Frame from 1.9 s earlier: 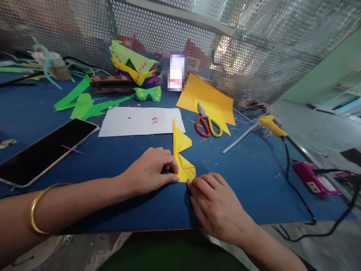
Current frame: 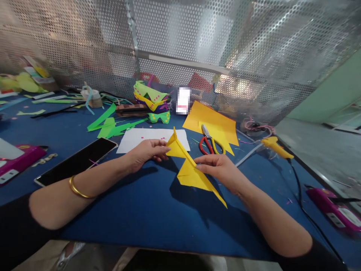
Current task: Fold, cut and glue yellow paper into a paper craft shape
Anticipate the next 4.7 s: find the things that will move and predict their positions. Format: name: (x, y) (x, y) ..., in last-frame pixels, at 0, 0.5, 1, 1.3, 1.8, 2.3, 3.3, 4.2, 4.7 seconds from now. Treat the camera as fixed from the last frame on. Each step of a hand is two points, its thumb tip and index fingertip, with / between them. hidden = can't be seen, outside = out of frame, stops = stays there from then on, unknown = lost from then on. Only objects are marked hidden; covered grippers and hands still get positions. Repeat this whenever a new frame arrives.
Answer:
folded yellow paper cutout: (188, 163) (182, 174) (185, 177) (186, 176) (185, 174) (185, 172) stops
left hand: (172, 149)/(170, 148) (172, 157)/(170, 152) (182, 208)/(181, 202) (184, 204)/(179, 202) (184, 202)/(181, 201) (184, 194)/(181, 200) (184, 194)/(176, 196) (186, 195)/(182, 197) (184, 215)/(180, 211)
right hand: (195, 167)/(190, 164) (199, 198)/(192, 195) (196, 201)/(189, 201) (196, 199)/(195, 205) (195, 198)/(193, 199) (193, 193)/(198, 200) (194, 192)/(199, 196) (203, 209)/(188, 189) (199, 216)/(187, 198)

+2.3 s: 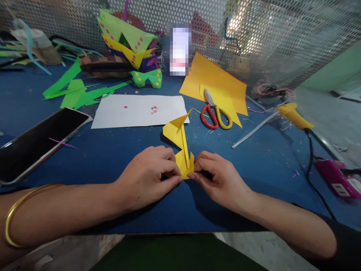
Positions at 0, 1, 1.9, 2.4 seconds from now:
left hand: (180, 175)/(177, 181) (180, 174)/(171, 177) (183, 176)/(178, 177) (181, 197)/(176, 192)
right hand: (191, 172)/(197, 180) (192, 170)/(198, 175) (203, 189)/(185, 169) (198, 196)/(184, 178)

